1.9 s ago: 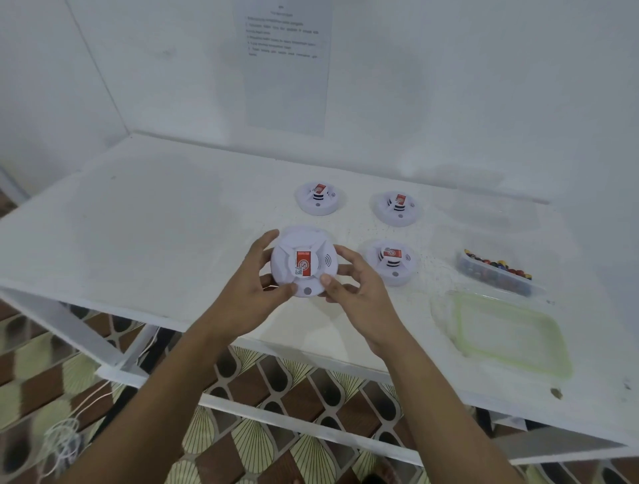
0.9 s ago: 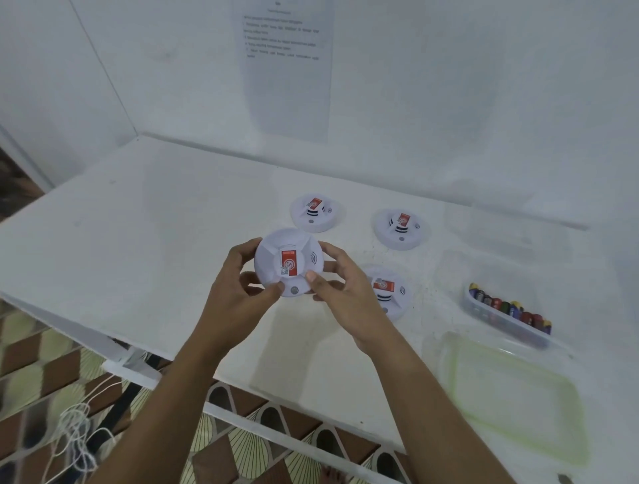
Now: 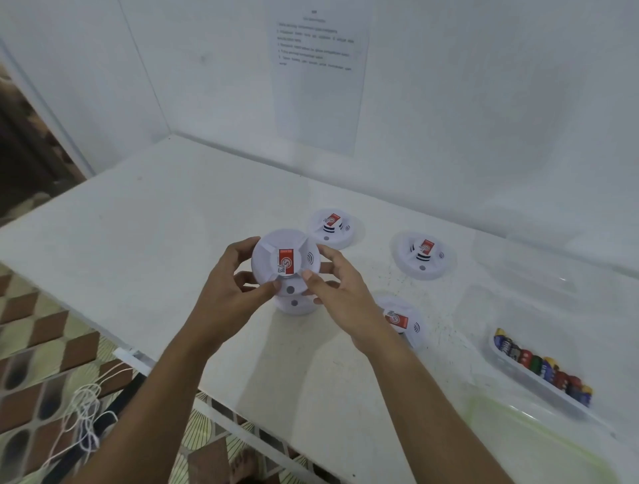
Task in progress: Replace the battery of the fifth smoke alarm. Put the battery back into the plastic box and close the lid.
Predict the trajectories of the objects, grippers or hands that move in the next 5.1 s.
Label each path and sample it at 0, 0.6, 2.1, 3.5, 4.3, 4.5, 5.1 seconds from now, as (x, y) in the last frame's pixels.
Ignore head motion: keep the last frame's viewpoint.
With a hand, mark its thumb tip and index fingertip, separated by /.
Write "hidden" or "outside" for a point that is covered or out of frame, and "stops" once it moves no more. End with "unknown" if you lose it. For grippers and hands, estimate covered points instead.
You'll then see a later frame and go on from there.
white round smoke alarm: (286, 261) (251, 236) (240, 226) (247, 234) stops
clear lid with green rim: (537, 449) (537, 449) (537, 449) (494, 419) (529, 390) (542, 358) (518, 341)
left hand: (282, 279)/(265, 241) (246, 251)/(234, 218) (227, 228)/(228, 226) (474, 423)/(449, 387) (525, 418)/(504, 372) (519, 380)/(518, 370) (519, 329)/(504, 291)
right hand: (300, 265)/(309, 243) (266, 241)/(278, 221) (245, 227)/(262, 237) outside/(627, 476) outside outside outside

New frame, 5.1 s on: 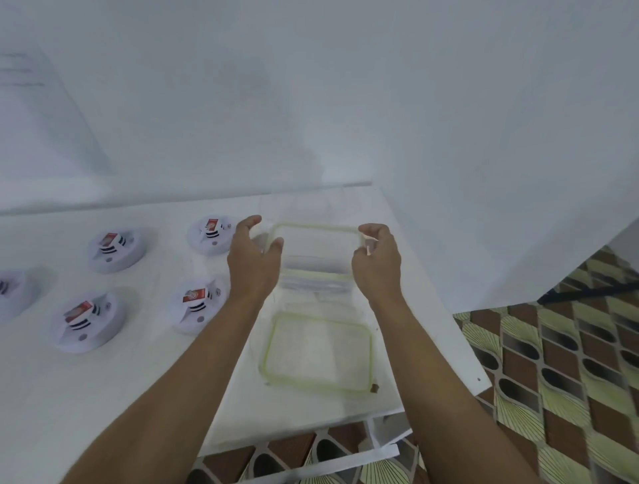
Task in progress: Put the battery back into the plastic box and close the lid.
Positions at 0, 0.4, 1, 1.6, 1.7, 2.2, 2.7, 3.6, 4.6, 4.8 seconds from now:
clear lid with green rim: (316, 251) (320, 237) (315, 240) (316, 239) (314, 239) (319, 242) (369, 245) (375, 245) (368, 254) (370, 253)
clear plastic box with batteries: (316, 274) (316, 274) (319, 258) (321, 258) (319, 258) (322, 261) (367, 259) (370, 261) (362, 268) (363, 268)
left hand: (280, 236)/(263, 216) (282, 225)/(275, 212) (278, 229)/(277, 220) (291, 233)/(278, 218) (290, 233)/(277, 217) (310, 239)/(299, 220) (360, 243)/(334, 251) (366, 230)/(347, 215) (352, 225)/(348, 213) (354, 231)/(351, 213)
right hand: (365, 251)/(360, 227) (360, 234)/(362, 215) (357, 226)/(350, 229) (358, 224)/(353, 229) (358, 224)/(353, 228) (355, 219)/(362, 219) (397, 222)/(395, 218) (398, 223)/(393, 220) (377, 237)/(376, 221) (373, 235)/(371, 220)

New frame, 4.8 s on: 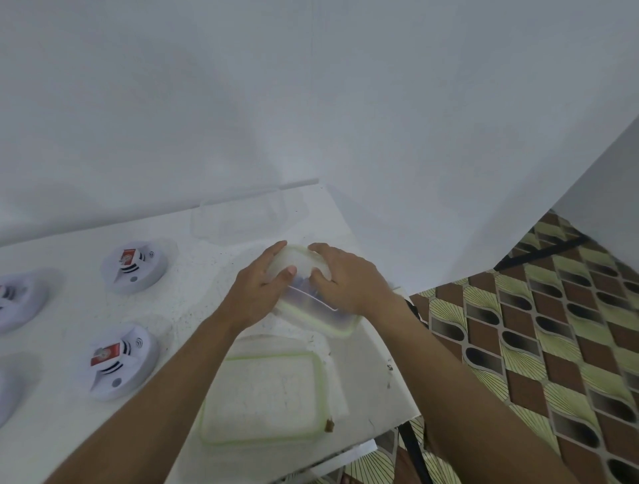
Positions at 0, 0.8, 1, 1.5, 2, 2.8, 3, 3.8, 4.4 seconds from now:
clear lid with green rim: (312, 289) (317, 289) (319, 291) (314, 295) (314, 295) (308, 292) (295, 286) (238, 289) (238, 295)
clear plastic box with batteries: (310, 295) (317, 297) (318, 298) (314, 300) (314, 300) (308, 298) (296, 294) (241, 298) (241, 301)
left hand: (292, 263)/(287, 240) (292, 268)/(284, 256) (291, 274)/(275, 266) (319, 284)/(307, 250) (315, 282)/(310, 256) (283, 277)/(257, 277) (267, 286)/(237, 274) (196, 309)/(169, 292) (211, 387)/(199, 361)
right hand: (314, 265)/(312, 244) (360, 267)/(357, 249) (367, 266)/(372, 256) (336, 247)/(330, 245) (338, 245)/(336, 246) (349, 248)/(339, 241) (346, 252)/(340, 244) (285, 277)/(282, 256) (316, 382)/(327, 348)

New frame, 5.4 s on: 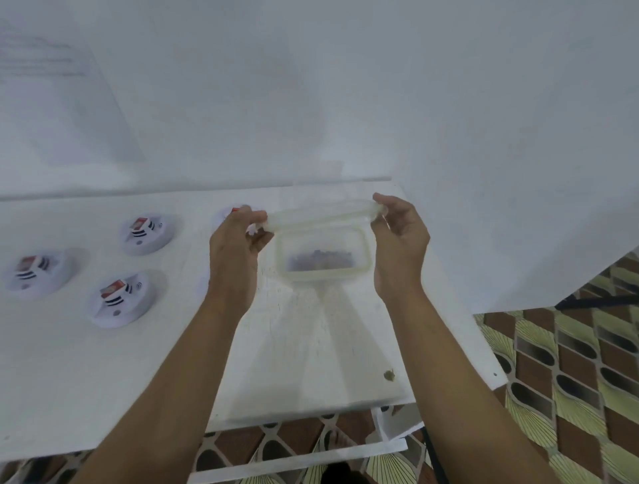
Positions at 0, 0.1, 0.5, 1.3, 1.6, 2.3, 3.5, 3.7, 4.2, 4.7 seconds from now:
clear lid with green rim: (323, 214) (317, 212) (324, 178) (328, 189) (327, 190) (328, 192) (328, 194) (327, 193) (324, 193) (320, 200)
empty clear plastic box: (324, 194) (324, 194) (324, 194) (324, 194) (327, 199) (327, 201) (327, 201) (327, 201) (323, 201) (319, 208)
left hand: (258, 217)/(258, 222) (267, 212)/(262, 218) (291, 170)/(271, 162) (300, 177)/(287, 175) (297, 180)/(290, 173) (313, 184)/(304, 160) (333, 188)/(315, 170) (332, 187)/(312, 171) (315, 184)/(301, 181) (312, 180)/(292, 172)
right hand: (375, 224)/(375, 202) (374, 217)/(373, 193) (358, 179)/(370, 166) (360, 178)/(358, 174) (358, 176)/(354, 176) (350, 169)/(351, 170) (350, 170)/(346, 173) (350, 168)/(347, 170) (342, 188)/(348, 187) (335, 176)/(325, 180)

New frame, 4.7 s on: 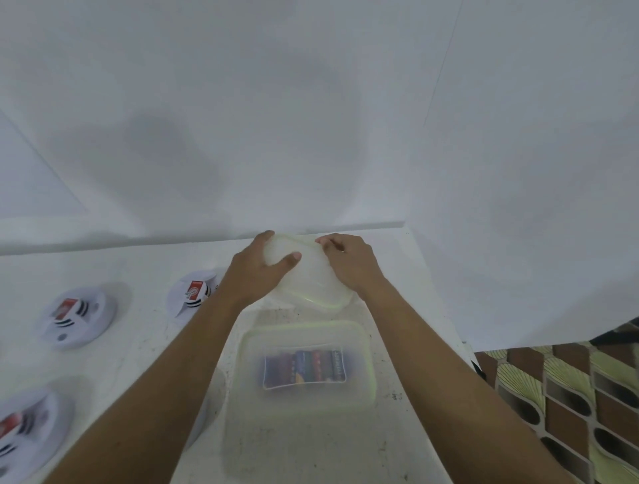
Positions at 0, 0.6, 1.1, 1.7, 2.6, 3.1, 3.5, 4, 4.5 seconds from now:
left hand: (296, 249)/(273, 230) (288, 251)/(269, 234) (288, 250)/(262, 252) (288, 258)/(259, 255) (313, 255)/(305, 243) (315, 255)/(295, 267) (275, 263)/(235, 257) (261, 276)/(241, 268) (259, 280)/(248, 283)
right hand: (328, 239)/(315, 241) (328, 240)/(315, 242) (345, 241)/(346, 235) (340, 237)/(345, 226) (337, 233)/(331, 226) (340, 236)/(339, 228) (351, 257)/(363, 271) (352, 281)/(351, 257) (348, 272)/(347, 263)

